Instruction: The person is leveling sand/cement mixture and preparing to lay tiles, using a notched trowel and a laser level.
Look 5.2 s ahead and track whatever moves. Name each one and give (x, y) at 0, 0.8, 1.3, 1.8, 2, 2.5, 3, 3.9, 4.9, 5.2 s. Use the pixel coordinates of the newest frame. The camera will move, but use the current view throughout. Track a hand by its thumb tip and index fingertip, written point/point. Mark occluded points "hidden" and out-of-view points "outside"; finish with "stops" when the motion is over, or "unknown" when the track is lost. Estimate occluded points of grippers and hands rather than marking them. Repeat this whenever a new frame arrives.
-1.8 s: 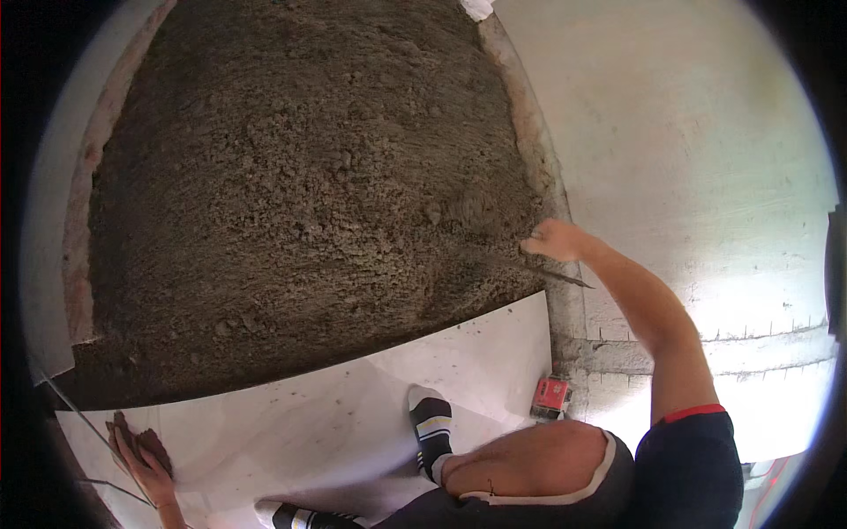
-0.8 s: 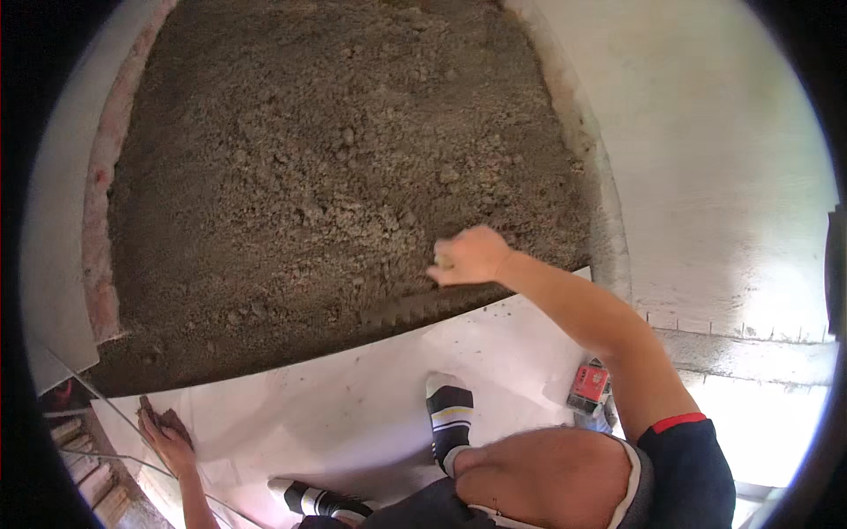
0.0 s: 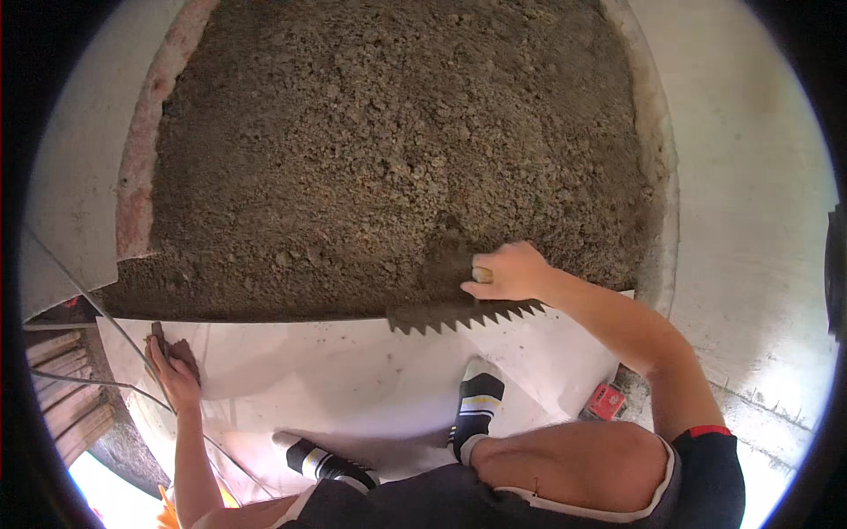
notched trowel with wooden handle: (466, 298) (379, 290) (317, 293) (292, 263) (320, 155) (297, 210) (232, 234) (417, 261) (143, 279) (134, 283)
brown rag: (176, 357) (179, 351) (182, 353) (179, 352) (181, 350) (182, 351) (180, 348) (226, 346) (279, 387) (279, 387)
left hand: (170, 354)/(150, 335) (175, 354)/(155, 334) (178, 356)/(157, 337) (176, 355)/(155, 336) (176, 353)/(157, 333) (175, 354)/(155, 335) (179, 355)/(156, 336) (226, 342)/(187, 320) (160, 347)/(141, 346) (168, 350)/(144, 349)
right hand: (470, 293)/(493, 282) (366, 287)/(393, 262) (306, 286)/(336, 263) (277, 255)/(294, 241) (330, 150)/(344, 146) (293, 197)/(318, 181) (224, 224)/(245, 209) (442, 278)/(454, 244) (165, 306)/(161, 287) (150, 303)/(151, 286)

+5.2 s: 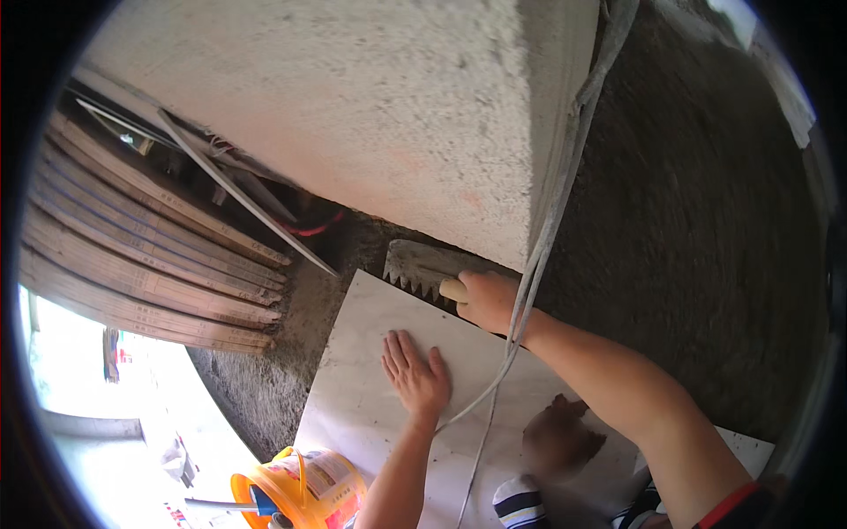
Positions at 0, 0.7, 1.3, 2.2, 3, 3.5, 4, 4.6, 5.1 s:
notched trowel with wooden handle: (450, 274) (438, 270) (431, 268) (435, 272) (440, 276) (447, 280) (442, 290) (549, 302) (570, 307)
right hand: (463, 304)/(468, 289) (445, 303)/(451, 287) (438, 299)/(443, 283) (450, 306)/(452, 292) (453, 308)/(453, 292) (463, 308)/(464, 298) (457, 314)/(456, 299) (557, 345)/(557, 329) (594, 336)/(589, 324)

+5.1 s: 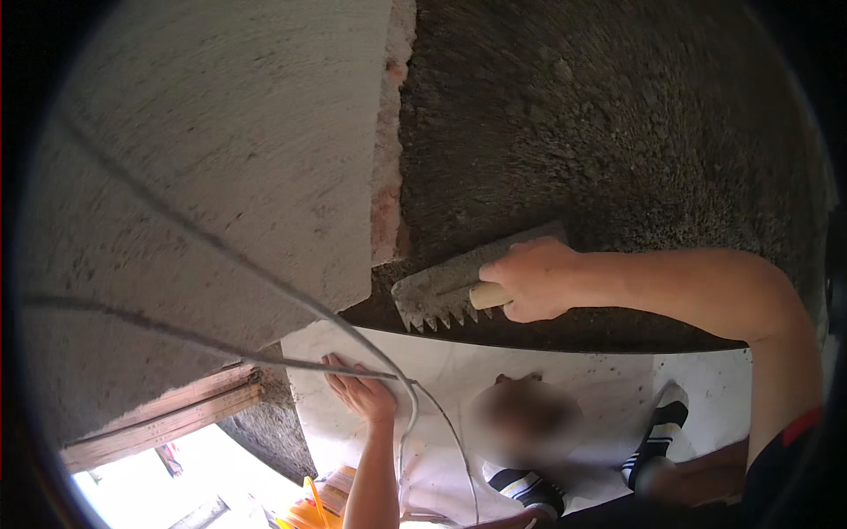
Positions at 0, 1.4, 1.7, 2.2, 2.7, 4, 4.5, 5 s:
notched trowel with wooden handle: (476, 278) (471, 270) (464, 268) (547, 229) (652, 288) (625, 291) (628, 297) (620, 300)
right hand: (516, 303)/(510, 287) (510, 297)/(497, 288) (509, 295)/(498, 287) (600, 269)/(582, 253) (697, 324)/(689, 310) (675, 305)/(665, 296) (679, 315)/(668, 302) (669, 317)/(661, 304)

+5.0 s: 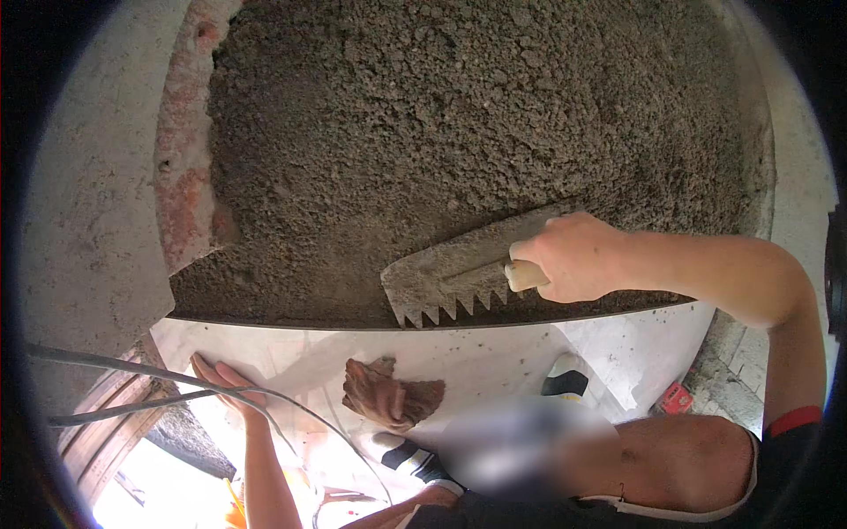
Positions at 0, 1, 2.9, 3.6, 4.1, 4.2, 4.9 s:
notched trowel with wooden handle: (484, 267) (489, 266) (496, 315) (554, 269) (557, 269) (549, 265) (550, 273)
left hand: (219, 364)/(195, 354) (218, 364)/(195, 353) (495, 352)/(461, 345) (527, 305)/(530, 280) (526, 301)/(529, 279) (520, 294)/(523, 270) (519, 293)/(523, 278)
right hand: (549, 286)/(540, 270) (564, 266)/(547, 258) (500, 410)/(488, 376) (625, 353)/(620, 346) (638, 341)/(631, 343) (640, 339)/(633, 342) (645, 328)/(636, 340)

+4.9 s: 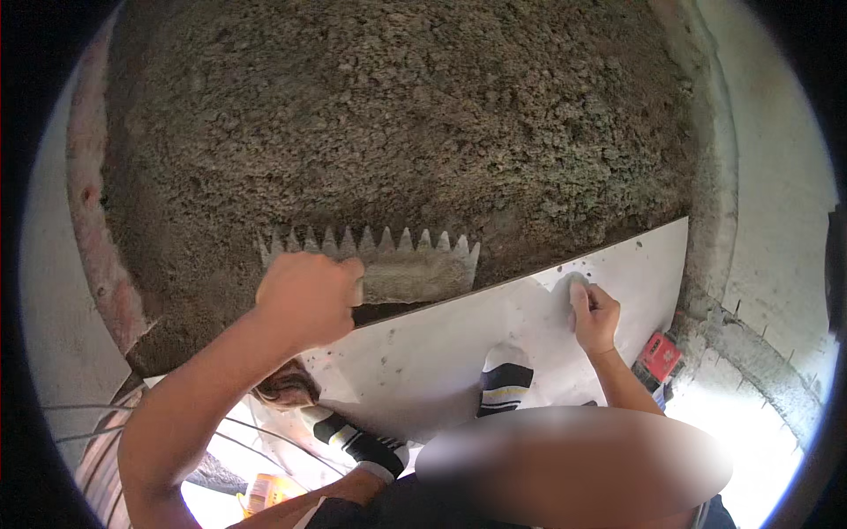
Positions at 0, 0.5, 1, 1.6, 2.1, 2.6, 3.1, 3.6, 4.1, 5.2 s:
notched trowel with wooden handle: (371, 268) (359, 267) (374, 264) (400, 235) (547, 209) (536, 206) (519, 211) (528, 213) (561, 186) (643, 185)
left hand: (331, 302)/(338, 285) (325, 302)/(335, 281) (331, 297)/(340, 280) (333, 282)/(336, 256) (518, 246)/(521, 220) (511, 241)/(519, 210) (495, 241)/(502, 218) (498, 242)/(502, 221) (534, 228)/(536, 197) (642, 216)/(640, 203)
right hand: (575, 282)/(571, 297) (571, 281)/(570, 295) (569, 281)/(570, 292) (562, 280)/(563, 293) (555, 291)/(560, 299) (551, 295)/(559, 299) (547, 298)/(558, 300) (546, 296)/(555, 299) (542, 295)/(550, 295) (610, 281)/(609, 281)

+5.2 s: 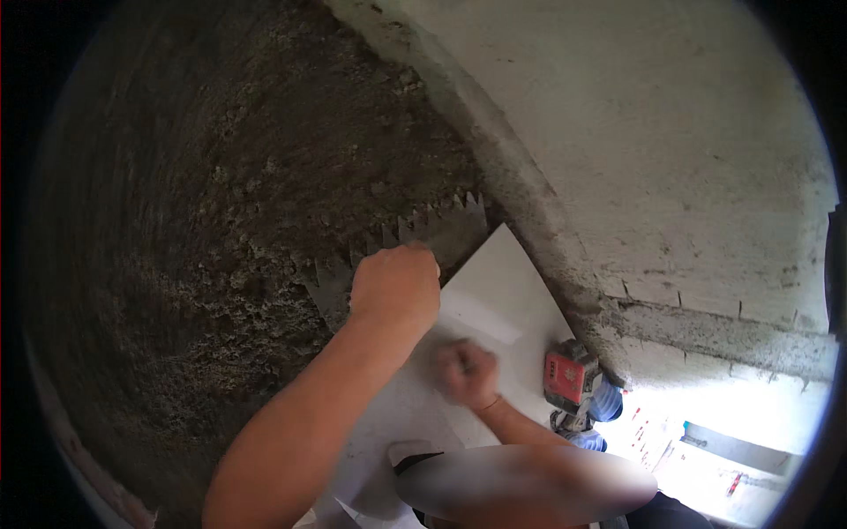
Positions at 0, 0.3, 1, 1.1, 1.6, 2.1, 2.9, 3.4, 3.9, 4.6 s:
notched trowel with wooden handle: (400, 251) (394, 246) (389, 250) (393, 250) (288, 323) (447, 219) (144, 265) (150, 312) (113, 317) (140, 343)
left hand: (412, 290)/(410, 272) (408, 292)/(405, 274) (409, 285)/(405, 277) (408, 289)/(405, 279) (300, 394)/(276, 368) (233, 528)/(210, 509) outside (258, 512)/(228, 524) (316, 515)/(312, 494) (240, 460)/(200, 440)
right hand: (439, 355)/(441, 353) (457, 322)/(466, 325) (451, 320)/(463, 323) (455, 321)/(466, 323) (387, 377)/(384, 375) (432, 281)/(456, 256) (201, 308)/(182, 275) (210, 340)/(188, 316) (175, 331)/(150, 302) (444, 483)/(446, 447)

